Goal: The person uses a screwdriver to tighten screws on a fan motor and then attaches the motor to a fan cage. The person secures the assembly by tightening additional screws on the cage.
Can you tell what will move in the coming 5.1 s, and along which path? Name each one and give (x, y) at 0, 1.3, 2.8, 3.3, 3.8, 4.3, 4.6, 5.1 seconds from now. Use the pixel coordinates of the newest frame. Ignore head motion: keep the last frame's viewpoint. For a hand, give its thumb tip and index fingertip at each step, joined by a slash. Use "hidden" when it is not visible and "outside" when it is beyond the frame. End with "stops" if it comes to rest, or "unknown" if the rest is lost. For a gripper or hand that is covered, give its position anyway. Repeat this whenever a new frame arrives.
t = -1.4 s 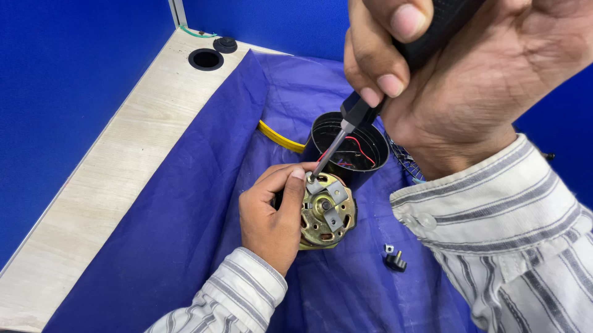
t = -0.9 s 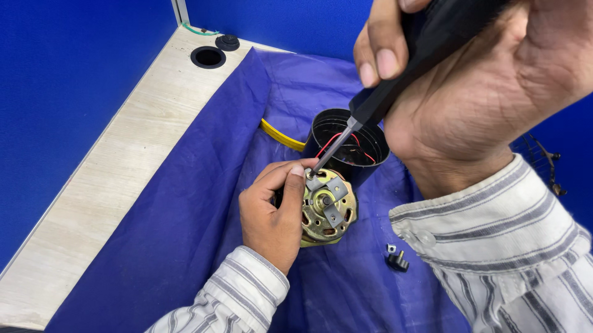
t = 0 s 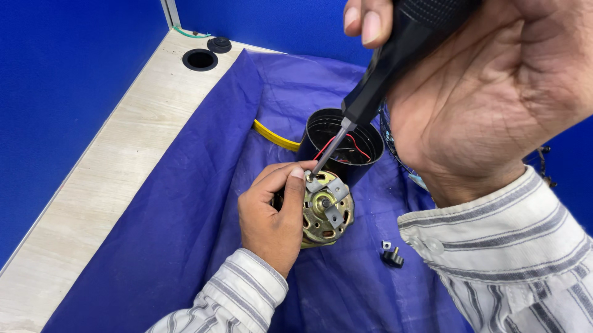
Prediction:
black-handled screwdriver: (385, 72) (409, 83) (424, 94) (435, 97) (440, 97) (440, 99) (439, 106) (441, 109)
right hand: outside/(428, 28) (443, 3)/outside (564, 77)/(493, 62) (525, 58)/(479, 77) (468, 73)/(453, 41) (479, 99)/(468, 61) (483, 102)/(464, 61) (501, 69)/(464, 51)

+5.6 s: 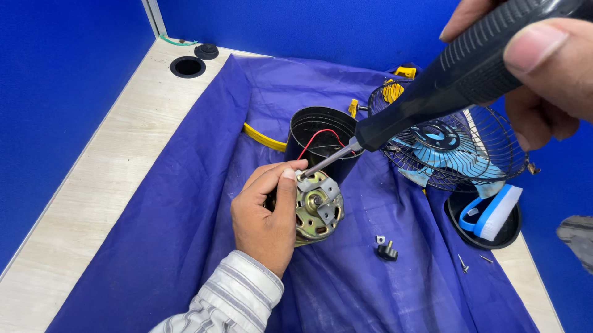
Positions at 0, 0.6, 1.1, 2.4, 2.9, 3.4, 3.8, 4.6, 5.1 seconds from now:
black-handled screwdriver: (424, 100) (427, 99) (433, 100) (451, 101) (450, 109) (438, 94) (424, 73) (411, 77) (395, 79)
brass-coloured fan motor: (312, 205) (310, 203) (310, 204) (302, 200) (300, 201) (305, 196) (308, 197) (311, 199) (306, 196)
left hand: (290, 169)/(302, 163) (282, 169)/(296, 163) (281, 170)/(293, 164) (277, 164)/(289, 159) (277, 164)/(290, 157) (277, 158)/(292, 151) (283, 163)/(297, 158) (285, 168)/(296, 161) (274, 166)/(288, 158)
right hand: (514, 35)/(466, 43) (515, 41)/(467, 42) (503, 51)/(472, 47) (481, 102)/(508, 49) (524, 92)/(522, 13) (526, 76)/outside (505, 34)/outside (438, 40)/outside (404, 39)/outside

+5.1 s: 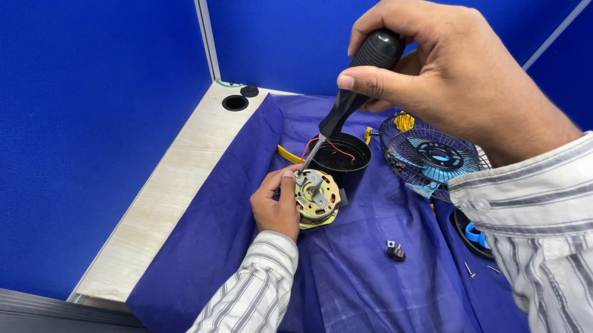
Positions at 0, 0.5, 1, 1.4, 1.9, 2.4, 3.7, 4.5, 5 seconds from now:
black-handled screwdriver: (350, 100) (345, 100) (340, 107) (353, 121) (360, 128) (360, 128) (344, 116) (351, 114) (354, 112)
right hand: (350, 77)/(358, 56) (374, 51)/(346, 44) (360, 67)/(342, 54) (366, 84)/(367, 66) (373, 93)/(378, 82) (374, 97)/(385, 92) (371, 57)/(368, 48) (357, 65)/(360, 67) (385, 80)/(355, 59)

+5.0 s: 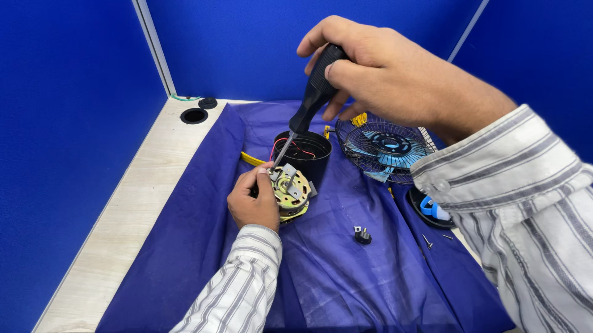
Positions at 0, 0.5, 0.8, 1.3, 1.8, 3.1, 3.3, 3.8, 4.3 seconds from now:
black-handled screwdriver: (310, 104) (305, 103) (311, 105) (317, 111) (318, 115) (359, 184) (354, 191) stops
brass-coloured fan motor: (287, 191) (287, 192) (287, 192) (285, 192) (283, 190) (284, 189) (284, 192) (279, 188) (275, 190)
left hand: (262, 170)/(269, 164) (265, 171)/(272, 164) (266, 169)/(272, 163) (262, 168)/(270, 163) (256, 168)/(264, 161) (257, 169)/(265, 162) (260, 168)/(267, 161) (263, 164)/(270, 159) (250, 154)/(270, 158)
right hand: (332, 72)/(304, 56) (302, 65)/(307, 60) (303, 65)/(325, 67) (345, 75)/(335, 75) (332, 71)/(373, 93) (351, 222)/(370, 184) (297, 232)/(293, 160) (274, 227)/(266, 163) (269, 227)/(273, 160)

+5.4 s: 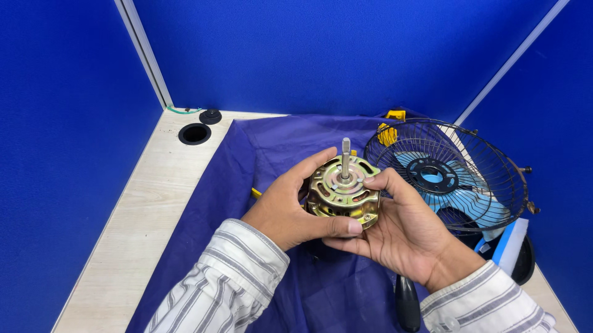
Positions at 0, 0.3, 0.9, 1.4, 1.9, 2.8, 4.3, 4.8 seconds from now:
brass-coloured fan motor: (344, 192) (338, 192) (334, 193) (341, 195) (351, 198) (371, 226) (382, 231) (383, 234)
small black wired capacitor: (317, 247) (321, 238) (326, 242) (324, 254) (324, 247) hidden (305, 229) (304, 222)
left hand: (352, 230)/(334, 155) (351, 211)/(325, 156) (346, 203)/(324, 159) (348, 204)/(327, 162) (358, 215)/(334, 166) (353, 256)/(333, 186) (328, 236)/(330, 211) (329, 241)/(335, 196)
right hand: (367, 180)/(330, 189) (359, 176)/(324, 186) (349, 167)/(324, 187) (338, 178)/(357, 212) (354, 216)/(377, 166) (365, 252)/(375, 197) (383, 261)/(387, 204) (382, 257)/(387, 208)

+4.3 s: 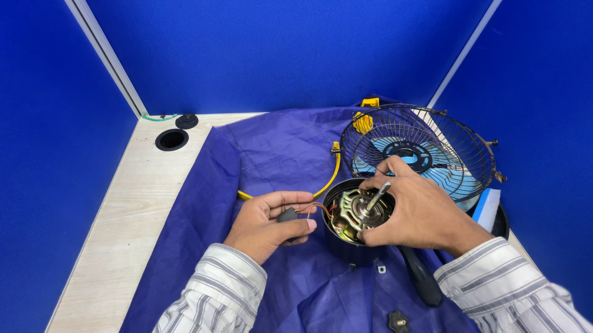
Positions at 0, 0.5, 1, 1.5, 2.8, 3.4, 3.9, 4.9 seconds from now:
brass-coloured fan motor: (361, 213) (362, 215) (354, 209) (345, 211) (354, 192) (357, 190) (353, 190) (344, 213)
black cylindrical motor housing: (358, 231) (358, 231) (358, 231) (329, 226) (342, 226) (342, 226) (342, 226) (335, 225)
small black wired capacitor: (288, 219) (286, 213) (282, 193) (281, 198) (318, 205) hidden hidden hidden
left hand: (310, 224)/(311, 200) (311, 228)/(313, 184) (331, 243)/(241, 182) (346, 261)/(268, 181) (309, 200)/(310, 185) (349, 208)/(313, 202) (335, 220)/(318, 207) (349, 261)/(317, 191)
right hand: (364, 241)/(364, 187) (361, 238)/(365, 191) (355, 228)/(364, 190) (344, 230)/(353, 190) (363, 184)/(379, 149) (377, 167)/(379, 160) (370, 170)/(372, 158) (336, 239)/(337, 197)

